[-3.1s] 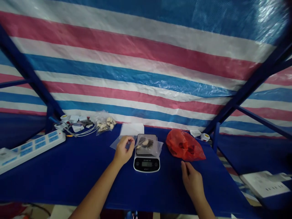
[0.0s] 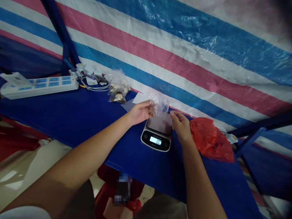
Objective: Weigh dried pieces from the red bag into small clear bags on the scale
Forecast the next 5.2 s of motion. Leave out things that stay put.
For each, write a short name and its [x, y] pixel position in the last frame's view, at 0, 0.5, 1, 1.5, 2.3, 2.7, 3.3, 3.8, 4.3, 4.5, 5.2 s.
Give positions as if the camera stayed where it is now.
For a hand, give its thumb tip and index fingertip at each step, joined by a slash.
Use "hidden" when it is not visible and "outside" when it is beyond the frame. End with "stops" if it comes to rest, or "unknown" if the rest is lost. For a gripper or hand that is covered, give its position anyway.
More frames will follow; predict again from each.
small clear zip bag: [160, 108] [161, 110] [159, 113] [148, 138] [141, 137] [145, 141] [149, 145] [148, 144] [145, 147] [145, 147] [147, 146]
left hand: [152, 103]/[152, 104] [152, 104]/[154, 105] [153, 100]/[150, 102] [150, 105]/[156, 109] [156, 116]/[172, 123] [168, 136]/[173, 134] [168, 138]/[174, 137] [162, 138]/[169, 134] [158, 136]/[164, 135] [158, 136]/[162, 135] [160, 134]/[169, 127]
right hand: [170, 113]/[170, 113] [169, 115]/[170, 118] [175, 114]/[176, 119] [161, 138]/[161, 139] [161, 125]/[160, 124] unknown

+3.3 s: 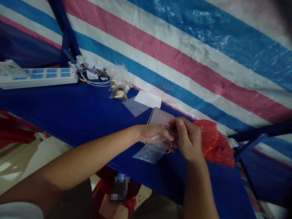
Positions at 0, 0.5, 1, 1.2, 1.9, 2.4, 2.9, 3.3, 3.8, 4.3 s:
small clear zip bag: [153, 148] [151, 146] [148, 148] [148, 148] [151, 148] [157, 149] [164, 151] [160, 149] [151, 145] [150, 143]
dried piece: hidden hidden hidden hidden hidden [171, 121] [188, 118] [192, 121] [172, 121] [171, 121]
left hand: [173, 141]/[178, 139] [166, 140]/[173, 136] [161, 137]/[167, 137] [161, 137]/[165, 136] [164, 136]/[174, 128] [171, 127]/[177, 126] [165, 130]/[165, 129] [178, 129]/[182, 130] [171, 133]/[174, 135] [172, 132]/[176, 131]
right hand: [180, 121]/[169, 126] [173, 128]/[165, 125] [168, 131]/[160, 129] [168, 131]/[160, 134] [171, 127]/[168, 127] [178, 118]/[174, 119] [196, 114]/[186, 119] [203, 120]/[196, 125] [180, 119]/[174, 122] [176, 118]/[173, 124]

